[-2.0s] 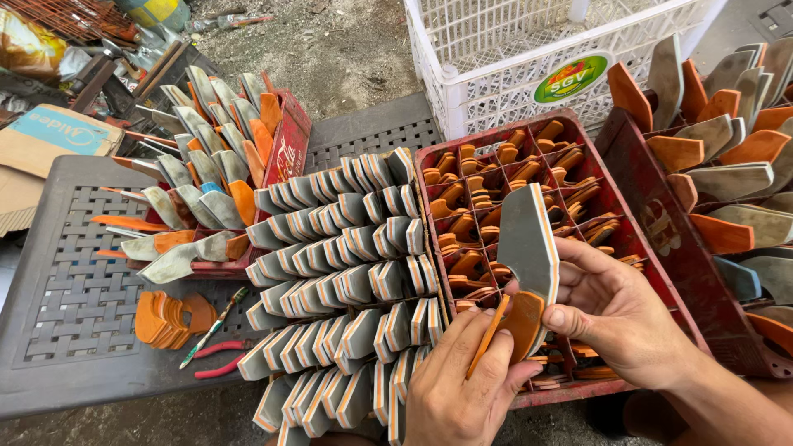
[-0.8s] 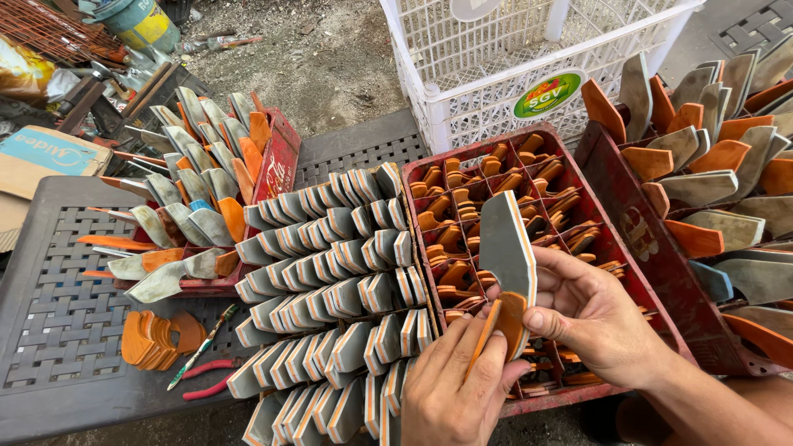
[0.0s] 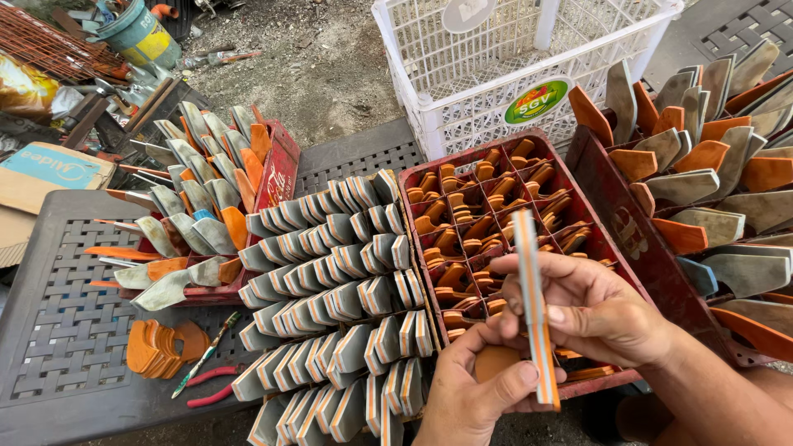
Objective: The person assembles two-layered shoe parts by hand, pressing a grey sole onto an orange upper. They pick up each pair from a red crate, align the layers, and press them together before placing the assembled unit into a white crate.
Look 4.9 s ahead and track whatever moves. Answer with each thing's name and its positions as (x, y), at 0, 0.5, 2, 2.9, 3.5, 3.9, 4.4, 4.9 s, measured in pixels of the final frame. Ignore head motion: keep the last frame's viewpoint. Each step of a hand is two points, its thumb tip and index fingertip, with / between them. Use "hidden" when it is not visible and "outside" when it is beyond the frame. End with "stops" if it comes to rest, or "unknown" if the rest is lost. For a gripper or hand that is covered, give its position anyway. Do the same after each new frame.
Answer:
grey layered sole piece with orange stripe: (534, 307) (508, 301) (501, 306) (486, 265) (509, 257) (527, 259) (526, 260) (519, 261)
orange upper piece: (533, 353) hidden hidden (503, 327) (512, 331) (511, 326) stops
orange upper piece: (496, 363) (475, 338) (465, 344) (454, 326) (454, 311) (460, 311) (469, 316) (456, 307)
left hand: (523, 364)/(517, 340) (523, 355)/(499, 339) (507, 353)/(490, 341) (513, 361)/(495, 338) (542, 392)/(488, 314) (532, 374)/(490, 306) (529, 373)/(494, 311) (532, 380)/(489, 309)
right hand: (554, 312)/(501, 268) (518, 321)/(502, 294) (508, 334)/(483, 298) (507, 312)/(509, 280) (525, 295)/(527, 285) (541, 308)/(537, 279) (532, 310)/(542, 284) (532, 302)/(542, 288)

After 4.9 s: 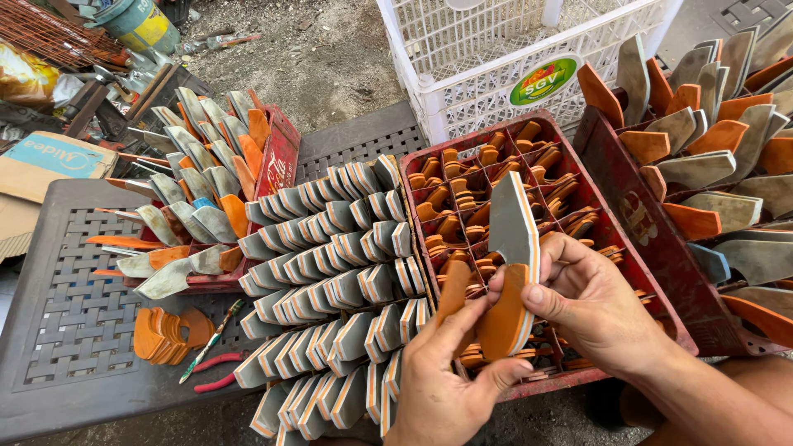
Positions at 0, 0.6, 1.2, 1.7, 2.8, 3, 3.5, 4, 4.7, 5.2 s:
grey layered sole piece with orange stripe: (517, 248) (505, 257) (505, 256) (503, 285) (461, 279) (471, 283) (479, 282) (480, 286) (516, 261) (510, 273)
orange upper piece: (503, 316) (510, 321) (520, 325) (490, 331) hidden hidden (483, 328) (486, 331) (496, 333) (503, 334)
orange upper piece: (452, 295) (446, 307) (439, 304) (475, 300) (515, 294) (503, 320) (500, 322) (502, 325) (504, 336) (501, 340)
left hand: (528, 367)/(487, 297) (500, 343)/(485, 333) (533, 361)/(469, 297) (511, 380)/(525, 343) (501, 355)/(490, 310) (509, 363)/(495, 302) (521, 367)/(500, 306) (528, 376)/(503, 305) (479, 346)/(523, 333) (491, 333)/(516, 318)
right hand: (529, 289)/(541, 275) (523, 298)/(503, 273) (524, 297)/(517, 279) (521, 268)/(493, 274) (506, 321)/(494, 260) (507, 326)/(491, 273) (507, 322)/(489, 283) (506, 321)/(494, 290) (500, 307)/(493, 310) (508, 304)/(507, 289)

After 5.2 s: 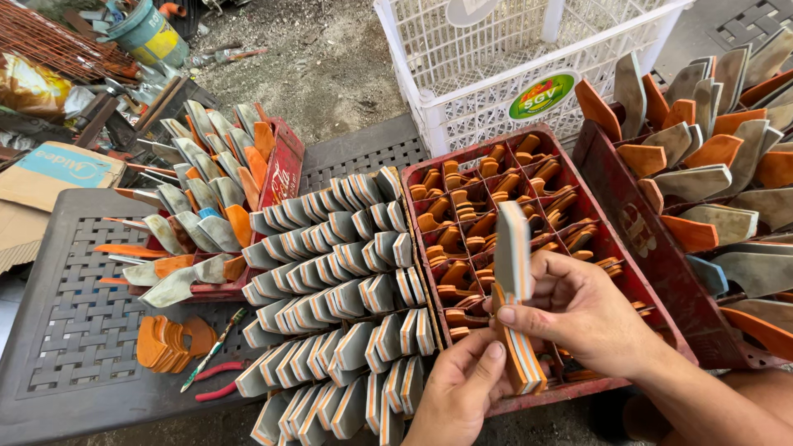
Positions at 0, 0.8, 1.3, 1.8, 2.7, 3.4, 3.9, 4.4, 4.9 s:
grey layered sole piece with orange stripe: (515, 282) (466, 313) (488, 324) (513, 295) (510, 281) (503, 299) (503, 292) (530, 307) (536, 300)
orange upper piece: (508, 344) hidden hidden (494, 327) (507, 347) (501, 369) (500, 359) (493, 338) (490, 334)
orange upper piece: (506, 351) (501, 358) (508, 370) (516, 364) (530, 353) hidden hidden hidden hidden
left hand: (495, 343)/(521, 328) (493, 367)/(522, 355) (507, 365)/(517, 341) (500, 346)/(519, 349) (532, 407)/(484, 304) (544, 417)/(484, 290) (542, 416)/(468, 292) (515, 383)/(501, 337) (507, 368)/(498, 330)
right hand: (513, 314)/(512, 299) (506, 428)/(484, 299) (514, 387)/(476, 296) (499, 328)/(484, 308) (504, 307)/(494, 297) (497, 333)/(482, 310) (496, 324)/(483, 303) (499, 331)/(493, 305) (501, 332)/(492, 296)

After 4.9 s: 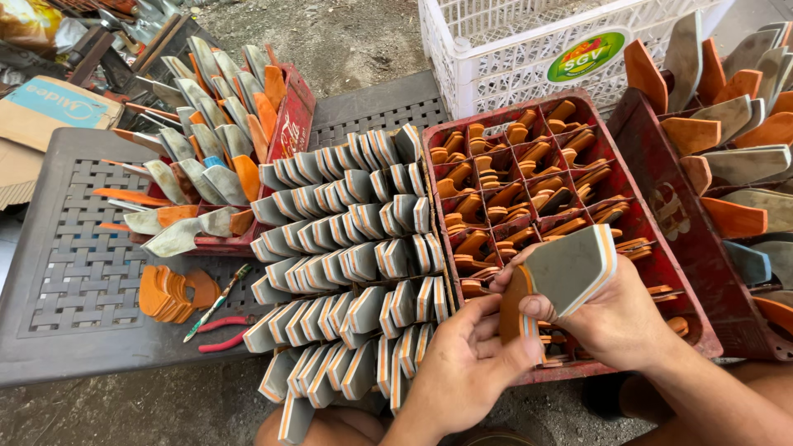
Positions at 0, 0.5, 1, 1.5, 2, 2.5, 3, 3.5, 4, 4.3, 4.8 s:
grey layered sole piece with orange stripe: (565, 275) (549, 269) (547, 245) (530, 240) (529, 254) (523, 256) (539, 209) (583, 245) (585, 252) (561, 242) (572, 245)
orange upper piece: (513, 307) (512, 307) (517, 308) (522, 309) (530, 318) (524, 310) (530, 311) (536, 311) (538, 313) (535, 311) (528, 308)
orange upper piece: hidden hidden (536, 303) (539, 305) (542, 306) (546, 307) (516, 273) (521, 287) (526, 301) (529, 310) (551, 317)
left hand: (530, 343)/(520, 304) (534, 330)/(538, 304) (550, 334)/(518, 306) (563, 350)/(528, 281) (565, 358)/(541, 292) (555, 352)/(542, 300) (515, 295)/(509, 266) (514, 322)/(536, 309) (521, 324)/(539, 309) (531, 324)/(517, 283) (562, 337)/(564, 339)
right hand: (526, 306)/(517, 269) (518, 298)/(508, 271) (551, 281)/(521, 240) (555, 285)/(526, 221) (548, 296)/(534, 263) (538, 285)/(549, 269) (553, 266)/(549, 265) (539, 299)/(517, 279) (537, 305)/(513, 287) (520, 282)/(501, 277) (543, 280)/(513, 274)

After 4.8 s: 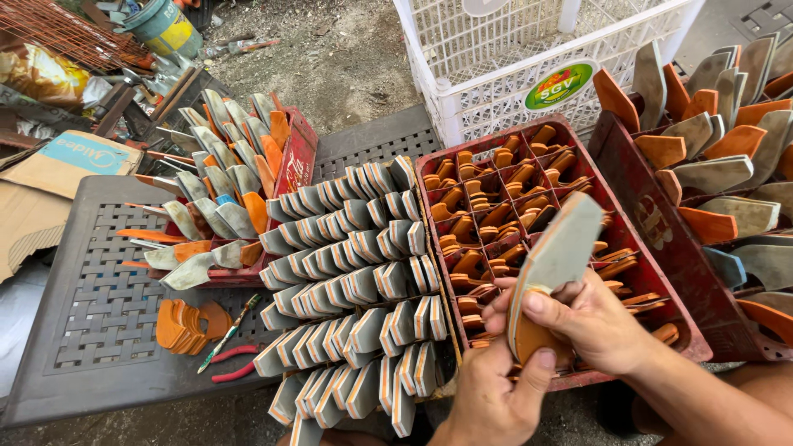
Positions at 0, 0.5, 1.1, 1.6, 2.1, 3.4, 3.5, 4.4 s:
grey layered sole piece with orange stripe: (554, 263) (526, 257) (490, 276) (494, 212) (483, 53) hidden hidden hidden
orange upper piece: (517, 324) (511, 322) (512, 322) (528, 264) hidden hidden hidden hidden
left hand: (548, 351)/(552, 353) (526, 337)/(496, 288) (521, 339)/(510, 325) (518, 369)/(456, 279) (347, 311)/(333, 297) (406, 355)/(393, 327) stops
right hand: (527, 296)/(502, 292) (505, 307)/(496, 292) (515, 296)/(505, 296) (533, 238)/(522, 241) (502, 45)/(510, 29) (661, 339)/(665, 328) (668, 330)/(669, 314) (625, 338)/(627, 320)

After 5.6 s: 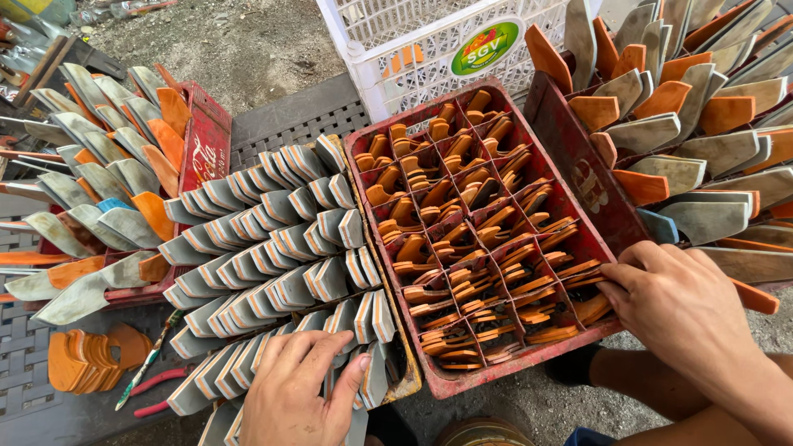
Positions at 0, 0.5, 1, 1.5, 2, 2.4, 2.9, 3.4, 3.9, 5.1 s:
orange upper piece: hidden hidden hidden hidden hidden (604, 258) (438, 342) (290, 357) (213, 360) (381, 354)
orange upper piece: hidden hidden hidden hidden hidden (616, 265) (463, 354) (497, 280) (455, 313) hidden
left hand: (363, 362)/(344, 338) (363, 361)/(346, 337) (364, 362)/(348, 335) (366, 361)/(349, 335) (362, 359)/(347, 334) (351, 348)/(336, 329) (457, 373)/(463, 351) (306, 367)/(318, 355) (258, 337)/(227, 345) (368, 358)/(378, 348)
right hand: (599, 289)/(606, 270) (602, 296)/(606, 280) (606, 295)/(609, 277) (589, 298)/(603, 283) (600, 311)/(574, 290) (638, 269)/(628, 247) (490, 324)/(476, 285) (475, 253)/(480, 249) (427, 331)/(443, 317) (522, 289)/(489, 239)

